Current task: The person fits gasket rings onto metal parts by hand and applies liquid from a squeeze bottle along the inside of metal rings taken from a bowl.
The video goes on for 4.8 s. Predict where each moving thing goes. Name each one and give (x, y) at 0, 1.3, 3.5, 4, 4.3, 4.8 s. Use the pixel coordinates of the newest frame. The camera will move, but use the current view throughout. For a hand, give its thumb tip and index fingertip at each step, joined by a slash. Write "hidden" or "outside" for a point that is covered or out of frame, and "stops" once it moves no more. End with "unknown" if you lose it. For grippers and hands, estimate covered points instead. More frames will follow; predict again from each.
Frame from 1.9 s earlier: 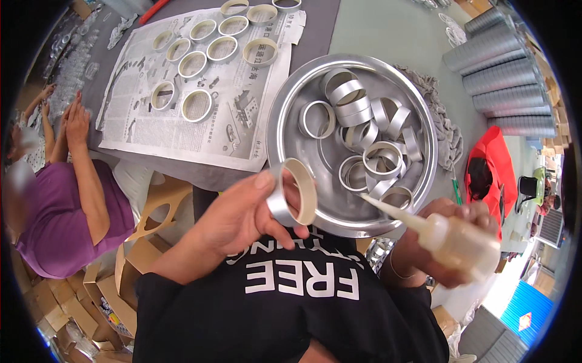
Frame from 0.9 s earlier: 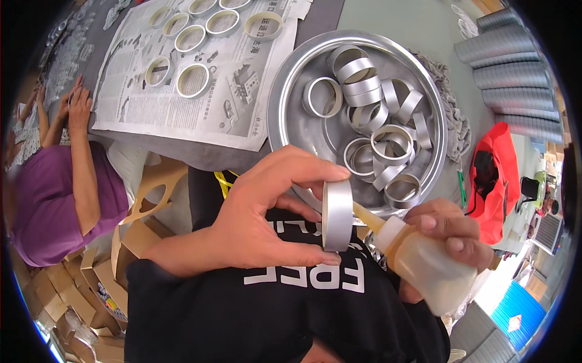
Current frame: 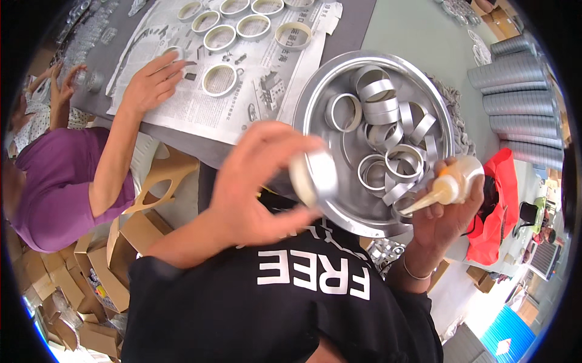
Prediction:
plastic squeeze bottle: (453, 182) (411, 281) (476, 195) (473, 194) (475, 191) (437, 273)
silver metal ring: (314, 177) (200, 67) stops
silver metal ring: (344, 113) (355, 201) (231, 79) stops
silver metal ring: hidden hidden hidden (345, 133) (299, 158) (337, 193)
left hand: (307, 200)/(316, 147) (327, 156)/(367, 206) (339, 96)/(371, 70) (330, 154)/(347, 105) (293, 180)/(300, 131) (309, 153)/(345, 190)
right hand: (479, 177)/(449, 156) (376, 300)/(448, 280) (498, 196)/(479, 173) (496, 198)/(473, 171) (498, 193)/(474, 166) (402, 311)/(474, 257)

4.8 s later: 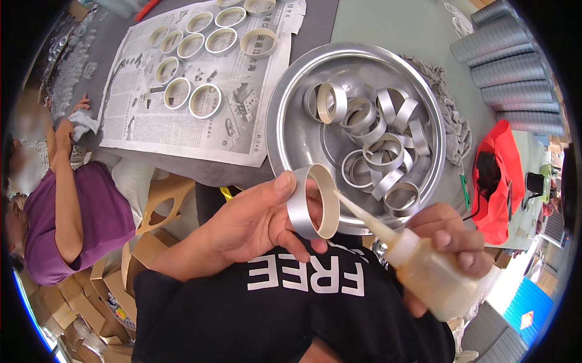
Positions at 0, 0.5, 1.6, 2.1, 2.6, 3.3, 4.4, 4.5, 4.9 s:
plastic squeeze bottle: (429, 273) (402, 277) (430, 184) (463, 170) (468, 183) (403, 273) (446, 240) (449, 236) (452, 191)
silver metal ring: (314, 201) (323, 214) (338, 235) (205, 131) (192, 114) stops
silver metal ring: (331, 103) (331, 103) (331, 103) (331, 103) (341, 111) (335, 204) (354, 233) (354, 236) (360, 230)
left hand: (281, 165)/(329, 194) (303, 196)/(332, 196) (332, 248)/(352, 240) (225, 159)/(210, 122) (334, 136)/(342, 88) (300, 158)/(348, 192) (341, 240)/(367, 209) (341, 233)/(368, 209) (351, 233)/(372, 228)
right hand: (396, 313)/(469, 254) (369, 303)/(440, 270) (461, 172)/(422, 154) (488, 167)/(459, 146) (496, 186)/(467, 156) (368, 304)/(441, 269) (449, 285)/(477, 207) (451, 268)/(480, 194) (479, 193)/(454, 155)

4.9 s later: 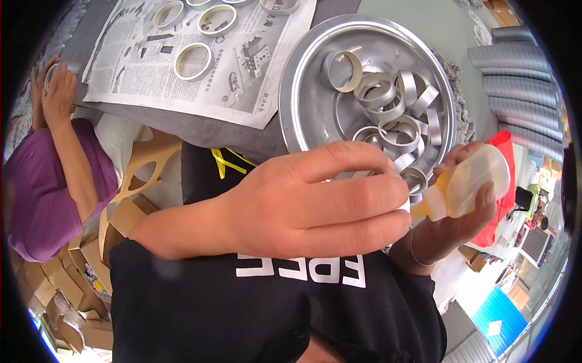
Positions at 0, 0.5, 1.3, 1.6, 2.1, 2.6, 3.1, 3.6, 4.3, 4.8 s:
plastic squeeze bottle: (467, 184) (468, 169) (469, 179) (446, 170) (460, 254) (429, 254) (451, 251) (463, 181) (472, 174) (482, 195)
silver metal ring: (389, 209) (243, 116) (196, 16) stops
silver metal ring: (343, 71) (343, 71) (341, 98) (372, 150) (357, 145) (364, 166) (380, 186) (386, 206) (232, 61) (204, 45)
left hand: (368, 212)/(397, 208) (251, 138)/(247, 86) (346, 118)/(353, 70) (365, 179)/(373, 114) (341, 132)/(360, 133) (358, 161)/(369, 148) (360, 223)/(384, 142) (359, 197)/(393, 194) (250, 74)/(240, 27) (358, 125)/(379, 85)
right hand: (493, 191)/(471, 150) (488, 167)/(465, 143) (493, 185)/(472, 155) (477, 169)/(451, 141) (445, 294)/(498, 243) (389, 273)/(466, 251) (419, 288)/(481, 230) (493, 183)/(462, 149) (494, 178)/(474, 148) (503, 214)/(488, 171)

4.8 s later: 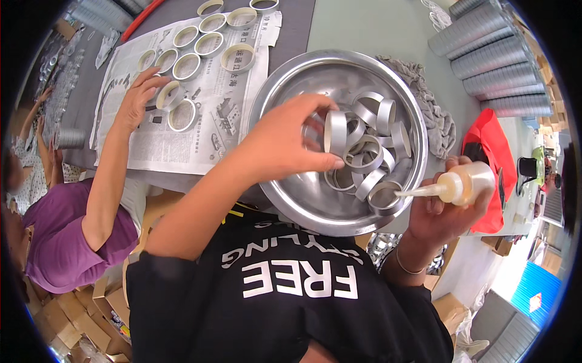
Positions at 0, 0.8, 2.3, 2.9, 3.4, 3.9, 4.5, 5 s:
plastic squeeze bottle: (465, 184) (390, 265) (447, 164) (456, 169) (460, 219) (400, 263) (425, 254) (440, 189)
silver metal ring: (336, 134) (322, 200) (235, 161) (184, 121) stops
silver metal ring: hidden hidden hidden (348, 129) (328, 166) (328, 201) (341, 216) (351, 223)
left hand: (324, 155)/(336, 112) (297, 169)/(336, 192) (247, 184)/(231, 134) (344, 144)/(349, 103) (320, 150)/(329, 143) (296, 157)/(342, 196) (339, 248)/(352, 179) (340, 233)/(361, 225)
right hand: (492, 197)/(464, 158) (356, 285)/(424, 258) (471, 155)/(438, 139) (481, 165)/(452, 147) (481, 250)/(486, 189) (367, 286)/(437, 254) (394, 298)/(454, 229) (466, 191)/(437, 154)

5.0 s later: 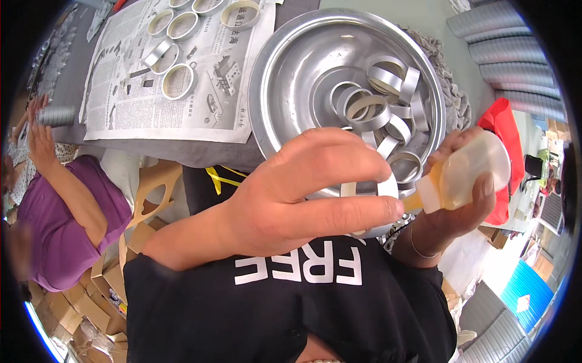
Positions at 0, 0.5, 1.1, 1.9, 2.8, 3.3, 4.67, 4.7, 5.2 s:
plastic squeeze bottle: (464, 174) (477, 153) (478, 164) (457, 245) (441, 243) (456, 171) (469, 161) (473, 162) (421, 261)
silver metal ring: (371, 201) (213, 122) (178, 56) stops
silver metal ring: hidden hidden (355, 143) (349, 156) (357, 185) (364, 206) (191, 83) stops
silver metal ring: hidden hidden hidden hidden hidden hidden (345, 100) (348, 105) (346, 176)
left hand: (354, 211)/(382, 205) (223, 140)/(213, 95) (348, 168)/(347, 131) (319, 126)/(344, 142) (342, 225)/(358, 135) (338, 207)/(367, 205) (329, 131)/(339, 76) (334, 134)/(341, 80) (303, 129)/(351, 167)
right hand: (492, 182)/(462, 136) (499, 150)/(473, 130) (502, 164)/(477, 138) (441, 294)/(500, 228) (400, 284)/(473, 225) (486, 170)/(454, 135) (494, 167)/(473, 141) (498, 176)/(478, 144) (379, 279)/(458, 255)

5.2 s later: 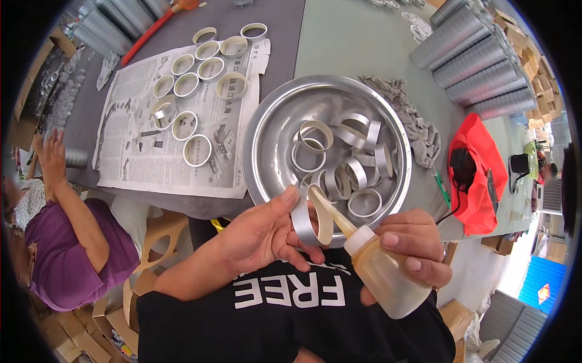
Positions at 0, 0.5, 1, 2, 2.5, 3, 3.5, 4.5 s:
plastic squeeze bottle: (387, 273) (394, 274) (425, 204) (441, 178) (440, 183) (435, 183) (439, 270) (404, 266)
silver metal ring: (312, 215) (313, 219) (326, 231) (181, 144) stops
silver metal ring: (316, 136) (316, 136) (316, 136) (316, 136) (323, 150) (255, 204) (288, 222) (307, 244)
left hand: (284, 184)/(327, 209) (316, 253)/(320, 184) (318, 239)/(338, 230) (313, 156)/(297, 118) (325, 175)/(316, 134) (262, 221)/(256, 179) (270, 216)/(301, 196) (307, 271)/(306, 215)
right hand: (357, 295)/(415, 261) (365, 299)/(423, 258) (443, 208)/(425, 166) (464, 175)/(438, 160) (464, 181)/(440, 165) (461, 180)/(434, 163) (426, 313)/(471, 238) (381, 305)/(427, 235)

